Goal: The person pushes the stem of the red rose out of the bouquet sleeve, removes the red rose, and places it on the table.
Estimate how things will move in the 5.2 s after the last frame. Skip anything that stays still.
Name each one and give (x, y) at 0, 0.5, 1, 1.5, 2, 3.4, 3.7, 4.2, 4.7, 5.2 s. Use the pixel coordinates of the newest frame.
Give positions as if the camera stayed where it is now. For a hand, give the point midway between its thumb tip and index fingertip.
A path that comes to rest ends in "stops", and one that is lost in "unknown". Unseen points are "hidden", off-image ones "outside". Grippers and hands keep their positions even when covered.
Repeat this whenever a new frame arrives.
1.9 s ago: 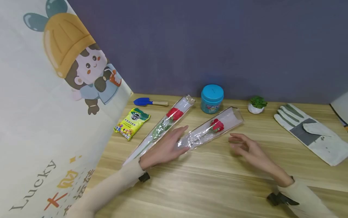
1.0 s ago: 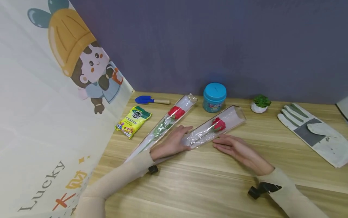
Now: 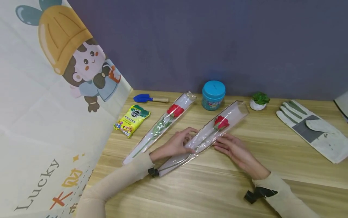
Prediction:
red rose with a bare stem: (207, 137) (213, 139) (216, 138) (232, 127) (239, 124) (237, 126) (238, 124) (237, 121) (239, 120) (249, 117)
clear pink bouquet sleeve: (205, 137) (211, 139) (215, 138) (231, 126) (238, 122) (238, 122) (238, 120) (234, 119) (236, 119) (243, 117)
left hand: (198, 143) (205, 146) (208, 148) (204, 154) (205, 157) stops
right hand: (219, 137) (221, 135) (223, 132) (241, 120) (248, 116) (242, 121) (238, 124) (233, 129) (236, 127) (248, 119)

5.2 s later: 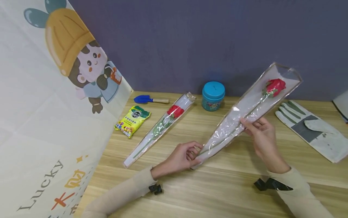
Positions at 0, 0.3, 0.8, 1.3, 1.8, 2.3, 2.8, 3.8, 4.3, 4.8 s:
red rose with a bare stem: (248, 116) (247, 116) (245, 116) (243, 118) (242, 119) (242, 119) (242, 119) (240, 115) (238, 109) (241, 109)
clear pink bouquet sleeve: (243, 116) (242, 116) (238, 119) (237, 120) (236, 121) (236, 122) (235, 123) (231, 122) stops
left hand: (204, 158) (207, 155) (207, 156) (207, 158) (206, 157) (208, 157) (207, 156) (207, 154) (210, 151) (211, 153)
right hand: (247, 118) (246, 119) (243, 119) (245, 116) (245, 116) (245, 117) (244, 119) (232, 129) (227, 132) (227, 133)

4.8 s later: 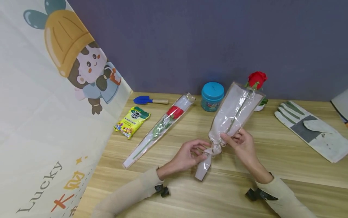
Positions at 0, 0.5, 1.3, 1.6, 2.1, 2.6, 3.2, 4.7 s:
red rose with a bare stem: (240, 110) (253, 108) (255, 104) (253, 104) (251, 104) (249, 103) (248, 101) (247, 100)
clear pink bouquet sleeve: (228, 123) (235, 123) (236, 120) (234, 121) (233, 121) (231, 122) (229, 123) (225, 126)
left hand: (211, 153) (207, 160) (212, 147) stops
right hand: (226, 133) (239, 125) (242, 122) (240, 123) (239, 124) (237, 124) (233, 126) (230, 129)

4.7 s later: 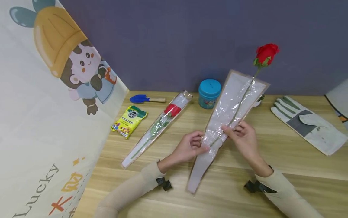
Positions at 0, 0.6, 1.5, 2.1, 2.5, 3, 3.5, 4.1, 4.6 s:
red rose with a bare stem: (244, 97) (238, 97) (243, 113) (241, 116) (252, 111) (285, 93) (273, 116) (262, 137) (242, 146)
clear pink bouquet sleeve: (223, 123) (217, 128) (216, 139) (208, 142) (197, 144) (189, 147) (179, 147) (175, 146) (175, 147)
left hand: (211, 145) (210, 147) (204, 158) (196, 156) (184, 153) (177, 151) (170, 150) (166, 151) (165, 152)
right hand: (228, 126) (225, 127) (256, 97) (258, 99) (272, 96) (307, 79) unknown

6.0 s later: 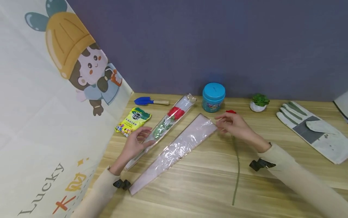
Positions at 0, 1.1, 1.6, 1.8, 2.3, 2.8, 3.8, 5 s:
leafy red rose in a clear sleeve: (162, 128) (162, 128) (162, 129) (162, 127) (166, 125) (178, 126) (200, 109) (207, 111)
left hand: (154, 136) (151, 139) (151, 141) (152, 140) (157, 139) (170, 142) (186, 154) (191, 156)
right hand: (218, 122) (175, 125) (174, 125) (174, 125) (176, 123) (183, 123) (203, 105) (209, 109)

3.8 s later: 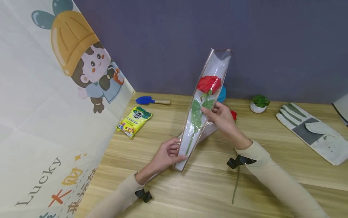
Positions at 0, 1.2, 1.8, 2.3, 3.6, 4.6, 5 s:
leafy red rose in a clear sleeve: (202, 109) (208, 111) (207, 111) (205, 113) (215, 109) (213, 114) (212, 114)
left hand: (187, 153) (192, 155) (193, 154) (193, 151) (197, 149) (197, 147) (198, 146)
right hand: (205, 105) (210, 109) (208, 114) (203, 121) (214, 110) (212, 114) (211, 115)

